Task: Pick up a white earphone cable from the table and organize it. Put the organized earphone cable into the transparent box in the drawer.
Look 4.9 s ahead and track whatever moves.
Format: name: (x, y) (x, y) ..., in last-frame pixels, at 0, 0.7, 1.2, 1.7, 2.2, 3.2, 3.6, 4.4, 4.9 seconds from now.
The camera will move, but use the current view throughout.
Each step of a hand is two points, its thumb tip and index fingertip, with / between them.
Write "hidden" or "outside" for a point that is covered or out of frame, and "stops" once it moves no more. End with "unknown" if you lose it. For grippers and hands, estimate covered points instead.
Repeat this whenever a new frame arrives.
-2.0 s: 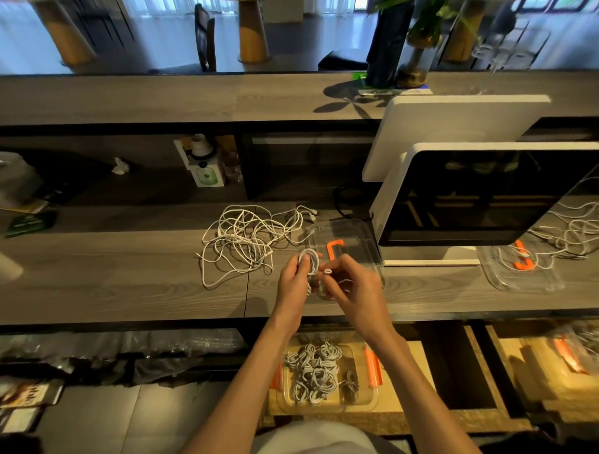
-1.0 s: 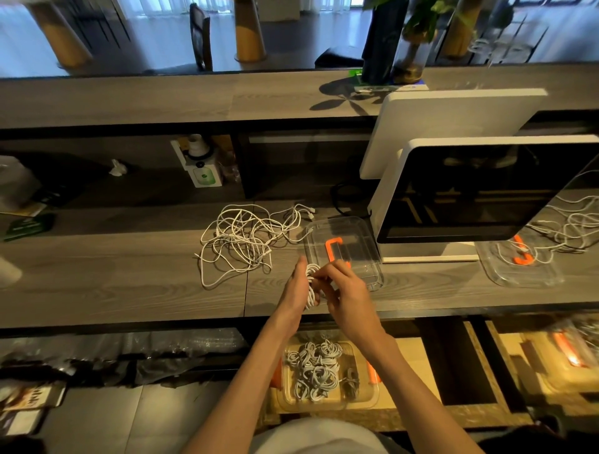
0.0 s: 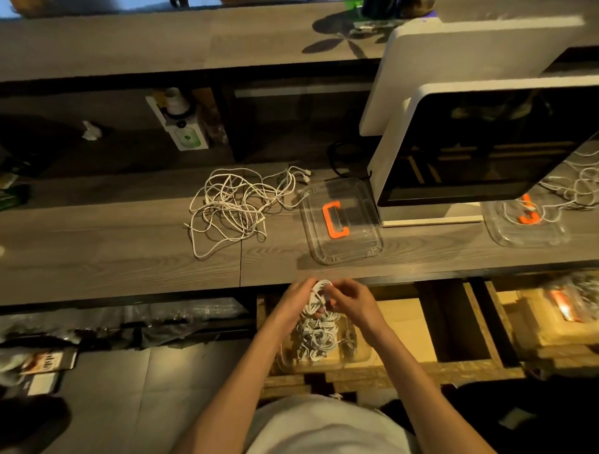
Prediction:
white earphone cable: (318, 298) (329, 328) hidden hidden hidden hidden hidden hidden hidden
white earphone cable: (241, 198) (241, 198) (240, 201) (230, 142) (255, 63) (290, 42) (323, 19) (319, 58) (319, 41)
left hand: (318, 273)/(324, 287) (319, 322)/(324, 325) (244, 254)/(252, 260) (220, 147)/(196, 125) (272, 131)/(278, 137) (285, 29)/(288, 33) (278, 7)/(276, 23) (204, 139)/(214, 153) (263, 24)/(270, 32)
right hand: (326, 287)/(325, 289) (336, 313)/(338, 314) (247, 229)/(250, 213) (249, 120)/(241, 120) outside outside/(280, 37) (350, 15)/(335, 33) (427, 14)/(412, 24) (354, 44)/(350, 40)

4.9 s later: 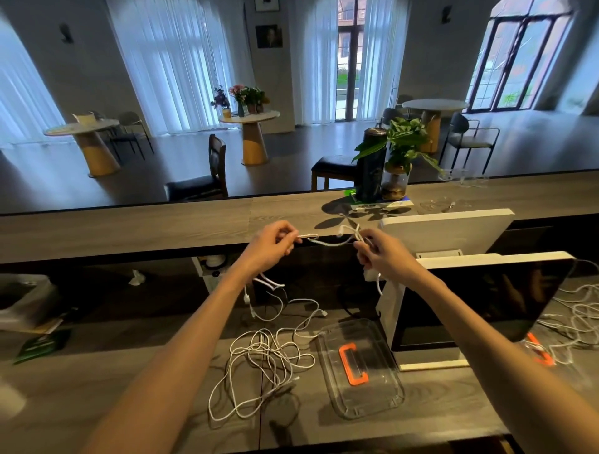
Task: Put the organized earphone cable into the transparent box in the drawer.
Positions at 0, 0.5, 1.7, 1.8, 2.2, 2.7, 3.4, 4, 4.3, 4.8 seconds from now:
white earphone cable: (332, 242) (337, 263) (357, 399) (352, 394) (329, 400) (318, 425) (333, 446) (332, 397) (314, 426) (324, 436)
left hand: (295, 234)/(299, 236) (305, 268)/(302, 275) (299, 373)/(302, 390) (306, 375)/(310, 391) (285, 371)/(297, 365) (269, 375)/(289, 371) (329, 408)/(341, 441) (262, 366)/(283, 361) (258, 361)/(278, 359) (307, 370)/(321, 391)
right hand: (356, 243)/(352, 238) (357, 266)/(357, 281) (383, 440)/(388, 429) (358, 408)/(362, 380) (339, 408)/(334, 409) (339, 432)/(333, 432) (333, 407)/(334, 398) (366, 414)/(356, 407) (340, 444)/(333, 443) (332, 416)/(322, 417)

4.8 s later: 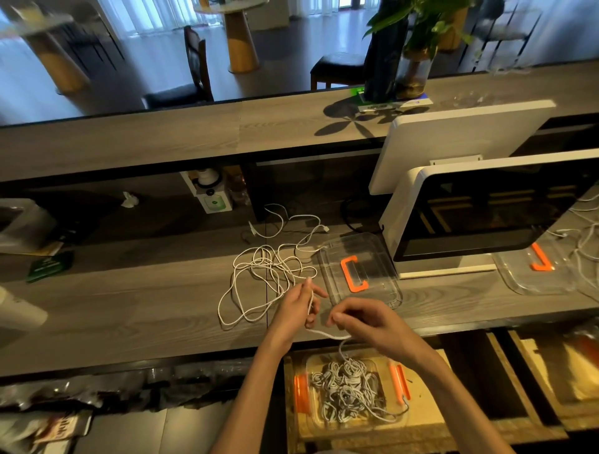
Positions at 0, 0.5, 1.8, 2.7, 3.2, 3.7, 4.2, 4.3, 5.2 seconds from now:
white earphone cable: (328, 334) (321, 313) (286, 275) (332, 296) (330, 300) (299, 278) (303, 292) (305, 296) (298, 277)
left hand: (310, 279)/(324, 297) (320, 281)/(335, 307) (253, 255)/(277, 247) (335, 265)/(352, 298) (334, 281)/(352, 301) (282, 256)/(305, 255) (289, 254)/(307, 259) (308, 255)/(322, 267) (291, 254)/(314, 263)
right hand: (335, 318)/(326, 319) (332, 307)/(327, 309) (360, 309)/(348, 303) (359, 275)/(350, 268) (359, 282)/(355, 287) (362, 297)/(353, 301) (340, 335)/(327, 330) (339, 330)/(326, 326) (368, 280)/(362, 286)

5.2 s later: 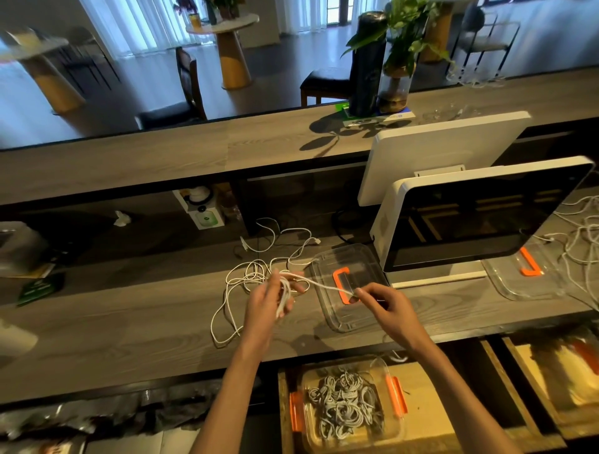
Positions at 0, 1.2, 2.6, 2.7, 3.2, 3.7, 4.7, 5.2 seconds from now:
white earphone cable: (285, 293) (308, 319) (283, 298) (287, 298) (324, 321) (282, 295) (315, 308) (321, 313)
left hand: (278, 271)/(301, 278) (307, 279)/(325, 323) (277, 266)/(292, 275) (288, 267)/(302, 278) (341, 300)/(347, 320) (270, 274)/(294, 275) (313, 280)/(326, 303) (316, 278)/(345, 311)
right hand: (356, 294)/(350, 299) (325, 306)/(322, 307) (324, 334)/(310, 329) (324, 324)/(312, 318) (329, 299)/(337, 291) (353, 299)/(350, 311) (334, 286)/(329, 291) (328, 286)/(327, 289)

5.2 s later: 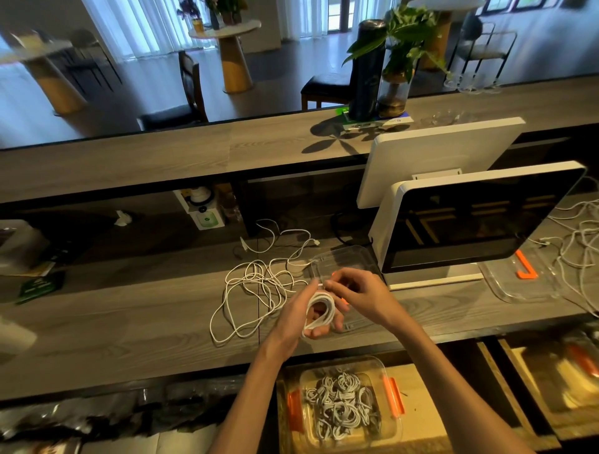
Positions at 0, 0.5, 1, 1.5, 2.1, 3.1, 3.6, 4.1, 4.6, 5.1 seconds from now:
white earphone cable: (319, 311) (295, 316) (289, 327) (294, 322) (312, 337) (299, 327) (306, 323) (305, 349) (316, 344) (329, 330)
left hand: (315, 276)/(344, 309) (284, 303)/(295, 302) (299, 312)/(306, 317) (302, 314)/(307, 320) (309, 304)/(329, 343) (301, 306)/(311, 312) (298, 290)/(320, 322) (292, 289)/(313, 340) (327, 308)/(349, 325) (338, 325)/(343, 335)
right hand: (327, 284)/(326, 288) (328, 330)/(328, 332) (332, 334)/(331, 344) (319, 342)/(318, 350) (316, 304)/(318, 305) (328, 328)/(328, 328) (316, 335)/(312, 330) (313, 348)/(305, 337) (314, 318)/(314, 317) (326, 313)/(331, 318)

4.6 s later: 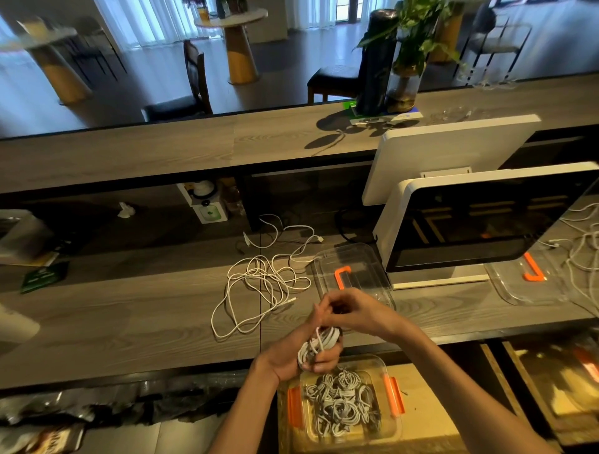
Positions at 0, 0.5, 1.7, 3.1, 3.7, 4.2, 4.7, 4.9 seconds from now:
white earphone cable: (318, 344) (332, 330) (310, 313) (307, 321) (300, 318) (323, 359) (346, 392) (354, 380)
left hand: (331, 309)/(353, 326) (341, 325)/(346, 336) (309, 301)/(325, 305) (296, 297)/(316, 304) (291, 302)/(309, 317) (315, 341)/(328, 355) (335, 392)/(335, 392) (337, 383)/(338, 380)
right hand: (316, 318)/(317, 317) (330, 313)/(334, 318) (320, 321)/(317, 312) (312, 317)/(303, 306) (306, 322)/(305, 315) (328, 352)/(333, 347) (359, 397)/(358, 401) (364, 394)/(361, 387)

